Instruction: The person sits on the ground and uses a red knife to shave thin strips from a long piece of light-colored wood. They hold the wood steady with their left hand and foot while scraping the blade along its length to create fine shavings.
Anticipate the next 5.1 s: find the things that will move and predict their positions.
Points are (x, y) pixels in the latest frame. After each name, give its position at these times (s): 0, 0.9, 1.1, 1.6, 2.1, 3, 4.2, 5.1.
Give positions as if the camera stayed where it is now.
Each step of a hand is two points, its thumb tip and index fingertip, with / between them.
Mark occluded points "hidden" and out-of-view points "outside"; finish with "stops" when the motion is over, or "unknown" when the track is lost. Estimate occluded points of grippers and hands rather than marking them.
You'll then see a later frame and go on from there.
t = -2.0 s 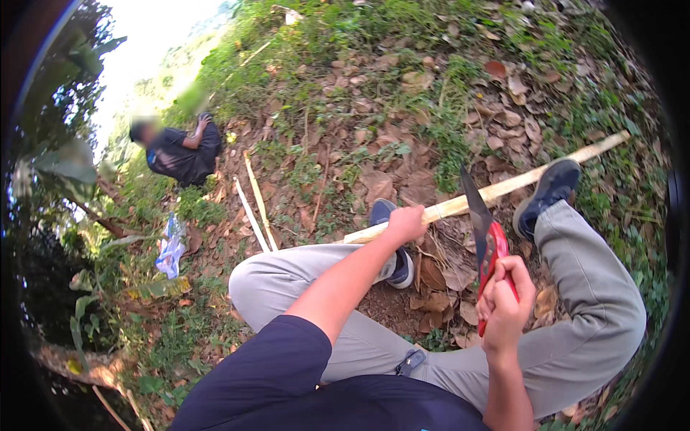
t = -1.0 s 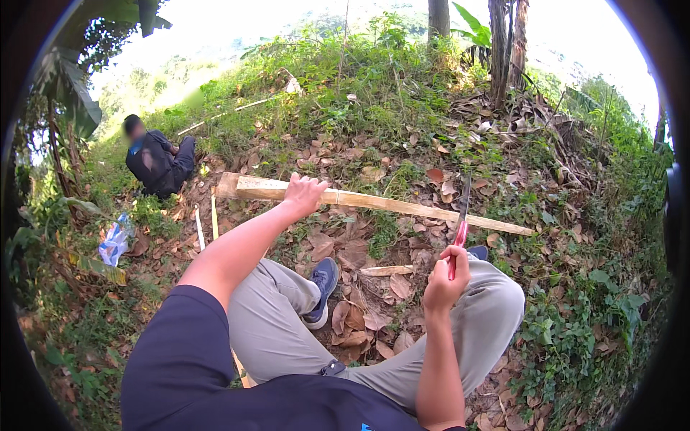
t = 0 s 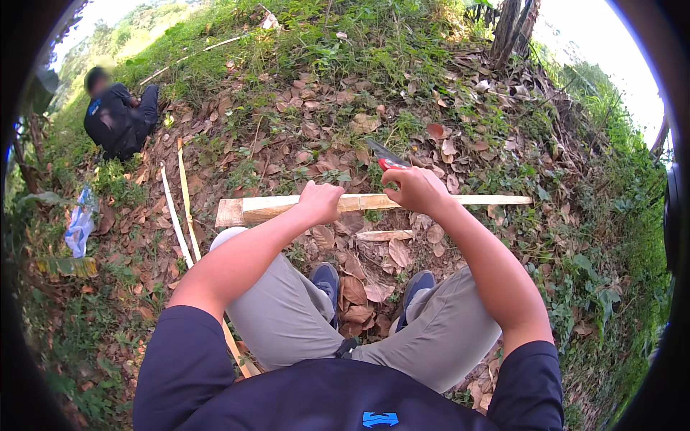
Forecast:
long pale wood strip with a thick bark-covered end: (377, 201) (383, 204) (378, 202) (391, 183) (381, 147) (199, 7) outside outside
red-handled saw knife: (388, 162) (415, 177) (410, 176) (417, 160) (411, 111) outside outside outside
left hand: (335, 210)/(336, 200) (353, 210)/(352, 200) (349, 209)/(349, 200) (383, 212)/(380, 202) (372, 218)/(369, 189) (382, 171)/(370, 125) (361, 126)/(324, 84) (364, 41)/(333, 19)
right hand: (393, 196)/(391, 185) (408, 210)/(407, 199) (404, 208)/(403, 200) (404, 189)/(406, 180) (389, 156)/(393, 139) (221, 22)/outside outside outside

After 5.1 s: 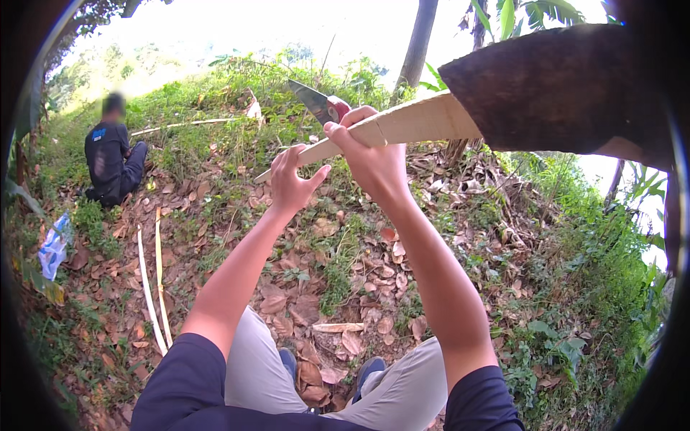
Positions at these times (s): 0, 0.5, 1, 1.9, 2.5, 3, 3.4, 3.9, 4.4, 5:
long pale wood strip with a thick bark-covered end: (350, 138) (358, 167) (328, 239) (319, 265) (299, 271) (301, 260) (315, 239) (300, 249) (283, 308) (280, 306)
red-handled saw knife: (332, 109) (348, 154) (326, 234) (337, 292) (326, 303) (334, 300) (329, 307) (355, 322) (397, 345) (351, 356)
left hand: (330, 167)/(310, 146) (303, 182)/(293, 184) (276, 248)/(269, 248) (305, 268)/(295, 262) (301, 275)/(298, 269) (314, 271)/(318, 270) (329, 257)/(331, 257) (310, 262)/(312, 261) (274, 309)/(282, 305) (275, 309)/(281, 305)
right hand: (335, 127)/(345, 127) (367, 149)/(367, 156) (336, 228)/(335, 236) (332, 259)/(330, 272) (329, 273)/(327, 289) (341, 274)/(336, 288) (338, 275)/(333, 284) (339, 346)/(330, 338) (403, 378)/(403, 366) (352, 389)/(355, 376)

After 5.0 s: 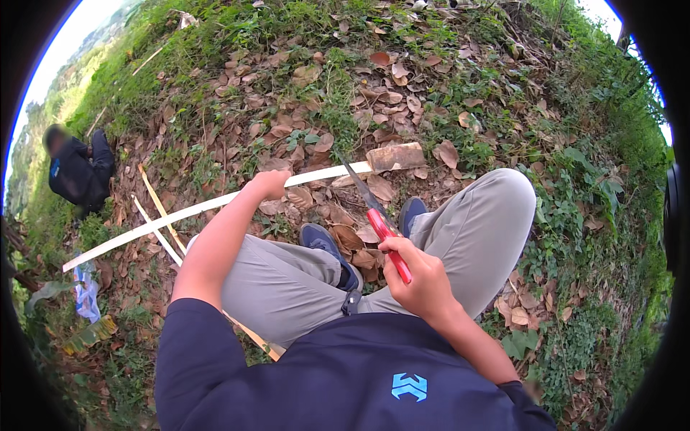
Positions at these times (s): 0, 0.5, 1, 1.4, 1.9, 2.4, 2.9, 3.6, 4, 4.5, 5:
long pale wood strip with a thick bark-covered end: (285, 182) (290, 194) (287, 195) (284, 192) (285, 186) (286, 186) (287, 185) (293, 178) (299, 175) (309, 204) (319, 195)
red-handled saw knife: (376, 217) (399, 206) (385, 197) (380, 212) (382, 208) (382, 173) (391, 212) (398, 203) (423, 200) (440, 213) (431, 212)
left hand: (280, 188)/(286, 181) (284, 202)/(287, 196) (286, 204)/(284, 199) (285, 197)/(282, 196) (287, 192)/(282, 192) (285, 190)/(281, 190) (286, 190)/(281, 190) (291, 190)/(283, 192) (296, 185)/(287, 188) (308, 213)/(300, 216) (332, 205)/(317, 190)
right hand: (390, 261)/(389, 243) (406, 238)/(405, 228) (394, 230)/(394, 221) (392, 243)/(390, 236) (397, 237)/(393, 231) (398, 173)/(392, 174) (408, 233)/(414, 219) (416, 224)/(412, 218) (450, 206)/(444, 202) (463, 226)/(461, 225) (448, 235)/(447, 233)

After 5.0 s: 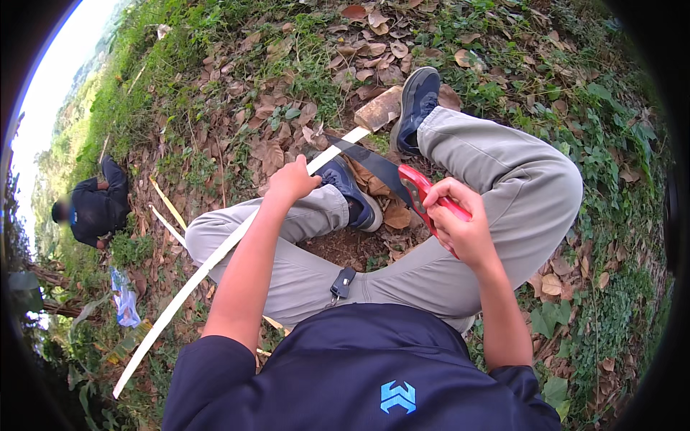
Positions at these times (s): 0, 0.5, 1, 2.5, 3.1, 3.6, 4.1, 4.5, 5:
long pale wood strip with a thick bark-covered end: (302, 173) (306, 181) (303, 180) (289, 114) (263, 144) (274, 161) (276, 177) (283, 176) (280, 182)
red-handled saw knife: (405, 182) (377, 175) (389, 172) (378, 159) (439, 178) (408, 133) (363, 162) (342, 194) (335, 198)
left hand: (317, 181)/(300, 168) (320, 181)/(312, 178) (310, 179)/(307, 177) (263, 157)/(261, 150) (276, 143)/(272, 136) (280, 162)/(276, 159) (285, 177)/(283, 174) (291, 177)/(293, 173) (287, 185)/(292, 183)
right hand: (432, 209)/(430, 207) (407, 206)/(403, 205) (419, 181)/(414, 181) (392, 237)/(386, 232) (476, 261)/(468, 256) (441, 189)/(434, 185) (393, 208)/(386, 203) (364, 233)/(356, 230) (355, 233)/(349, 233)

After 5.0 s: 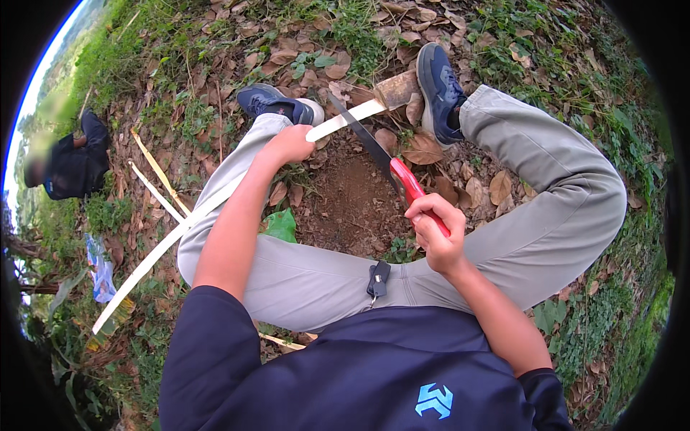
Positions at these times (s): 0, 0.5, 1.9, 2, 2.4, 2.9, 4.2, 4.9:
red-handled saw knife: (397, 170) (379, 135) (384, 121) (381, 120) (391, 113) (404, 118) (397, 153) (386, 133)
left hand: (310, 143)/(314, 141) (307, 141)/(311, 138) (304, 142)/(306, 134) (304, 141)/(306, 132) (302, 140)/(302, 134) (305, 141)/(301, 137) (318, 140)/(310, 130) (333, 129)/(320, 127)
right hand: (417, 217)/(411, 216) (403, 173)/(396, 171) (403, 150)/(396, 153) (396, 140)/(388, 144) (404, 131)/(391, 137) (422, 134)/(409, 140) (420, 177)/(422, 190) (404, 173)/(418, 187)

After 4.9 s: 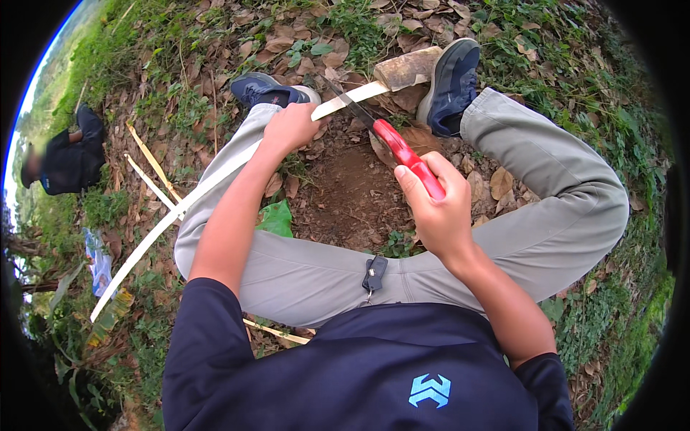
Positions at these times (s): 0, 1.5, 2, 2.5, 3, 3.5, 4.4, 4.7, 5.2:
red-handled saw knife: (381, 128) (374, 124) (391, 136) (402, 139) (370, 110) (373, 117) (396, 151) (373, 121) (397, 141)
left hand: (327, 120)/(314, 118) (316, 130)/(313, 127) (316, 131)/(312, 128) (315, 130)/(313, 129) (319, 127)/(319, 124) (314, 129)/(312, 124) (306, 128)/(306, 125) stops
right hand: (400, 170)/(415, 185) (395, 158)/(406, 173) (410, 173)/(420, 187) (417, 161)/(422, 181) (388, 136)/(396, 153) (391, 147)/(404, 166) (414, 176)/(416, 191) (393, 151)/(403, 169) (414, 163)/(427, 183)

